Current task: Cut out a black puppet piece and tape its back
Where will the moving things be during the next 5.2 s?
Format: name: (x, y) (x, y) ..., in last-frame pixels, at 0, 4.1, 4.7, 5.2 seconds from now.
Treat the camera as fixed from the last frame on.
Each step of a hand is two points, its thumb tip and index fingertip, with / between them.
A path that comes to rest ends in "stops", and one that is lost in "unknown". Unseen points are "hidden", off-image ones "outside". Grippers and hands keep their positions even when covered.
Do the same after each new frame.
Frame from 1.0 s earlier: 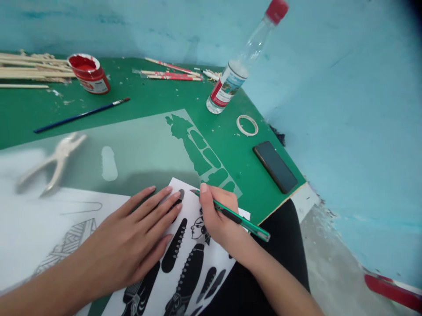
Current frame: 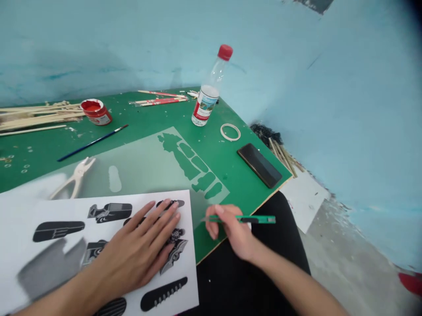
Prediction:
green utility knife: (243, 219) (221, 199) (220, 210) (221, 211)
white paper sheet printed with black puppet pieces: (109, 259) hidden hidden (133, 230)
right hand: (214, 201)/(214, 234) (185, 199)/(202, 204) (187, 198)/(199, 207) (188, 199)/(200, 208)

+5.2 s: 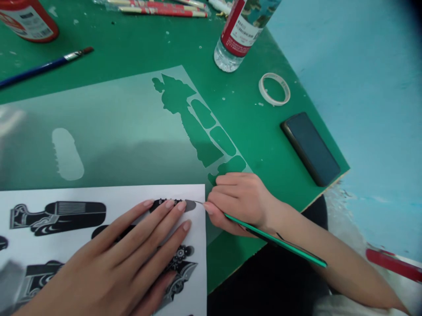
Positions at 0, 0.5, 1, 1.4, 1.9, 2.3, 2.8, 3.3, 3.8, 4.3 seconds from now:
green utility knife: (264, 235) (265, 235) (264, 256) (263, 254) (254, 271) (246, 276) (233, 280) (234, 282) (225, 279) (222, 278)
white paper sheet printed with black puppet pieces: (102, 257) (101, 258) (104, 258) (101, 259) (95, 266) (93, 269) (92, 271) (91, 273) (93, 269) (93, 269)
right hand: (203, 202)/(218, 213) (203, 202)/(219, 214) (206, 206)/(219, 224) (206, 206)/(220, 224) (206, 209)/(218, 234) (207, 209)/(217, 239) (207, 212)/(210, 243) (207, 213)/(210, 246) (206, 215)/(204, 246) (207, 217)/(203, 250)

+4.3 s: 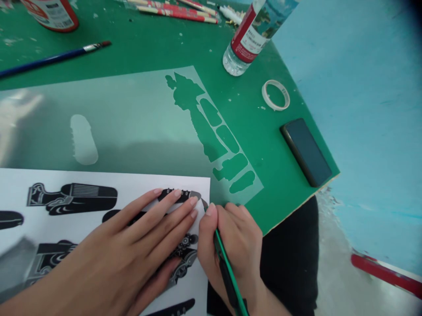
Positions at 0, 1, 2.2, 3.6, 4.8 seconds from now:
green utility knife: (226, 262) (278, 232) (209, 197) (219, 194) (211, 196)
white paper sheet printed with black puppet pieces: (105, 248) (90, 262) (112, 238) (113, 239) (108, 247)
left hand: (182, 262)/(202, 216) (182, 263)/(201, 219) (184, 262)/(201, 215) (176, 250)/(188, 205) (182, 253)/(199, 208)
right hand: (212, 207)/(207, 237) (226, 190)/(224, 208) (174, 160)/(191, 168) (183, 154)/(193, 168) (178, 154)/(190, 165)

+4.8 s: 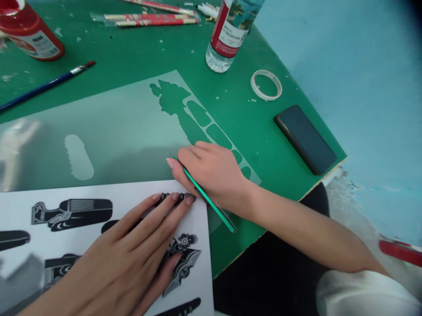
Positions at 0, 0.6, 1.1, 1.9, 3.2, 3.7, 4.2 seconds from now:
green utility knife: (206, 197) (255, 206) (251, 241) (249, 237) (253, 226) (249, 201) (239, 166)
white paper sheet printed with black puppet pieces: (109, 255) (113, 253) (119, 241) (122, 235) (98, 256) (91, 265) (77, 272)
left hand: (183, 255)/(194, 209) (183, 256)/(193, 208) (187, 254)/(199, 210) (182, 252)/(193, 207) (181, 255)/(195, 217) stops
right hand: (166, 160)/(184, 168) (192, 174)/(206, 196) (204, 212)/(218, 219) (211, 204)/(220, 216) (200, 205)/(215, 210) (196, 188)/(208, 190) (191, 192)/(202, 191)

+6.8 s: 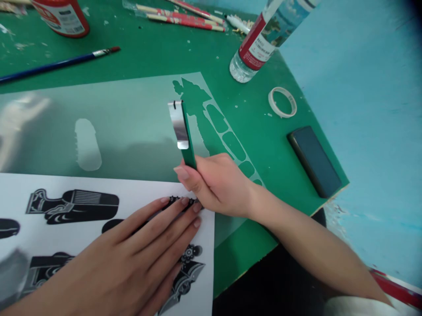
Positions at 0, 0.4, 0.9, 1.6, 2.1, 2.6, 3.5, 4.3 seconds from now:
green utility knife: (186, 147) (182, 151) (180, 152) (179, 151) (187, 144) (184, 147) (181, 148) (214, 113)
left hand: (179, 276)/(202, 232) (178, 277)/(203, 233) (184, 276)/(201, 235) (171, 270)/(203, 232) (179, 276)/(203, 229) stops
right hand: (173, 168)/(182, 181) (175, 182)/(179, 188) (175, 185)/(180, 189) (175, 186)/(181, 188) (179, 179)/(182, 188) (178, 183)/(182, 189) (174, 178)/(181, 189) (194, 150)/(224, 177)

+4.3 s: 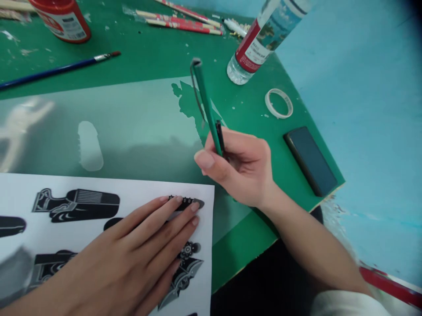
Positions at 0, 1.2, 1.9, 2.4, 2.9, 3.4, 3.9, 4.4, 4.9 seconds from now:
green utility knife: (210, 116) (217, 92) (212, 140) (206, 143) (208, 145) (208, 147) (208, 149) stops
white paper sheet printed with black puppet pieces: (107, 251) (92, 268) (108, 251) (108, 251) (109, 250) (111, 249) (112, 249) (112, 250) (111, 252)
right hand: (190, 151)/(220, 176) (185, 77)/(178, 92) (220, 88)/(211, 134) (207, 93)/(202, 138) (208, 93)/(205, 143) (207, 98)/(205, 146) (212, 92)/(207, 149) (216, 89)/(205, 146) (216, 88)/(204, 145)

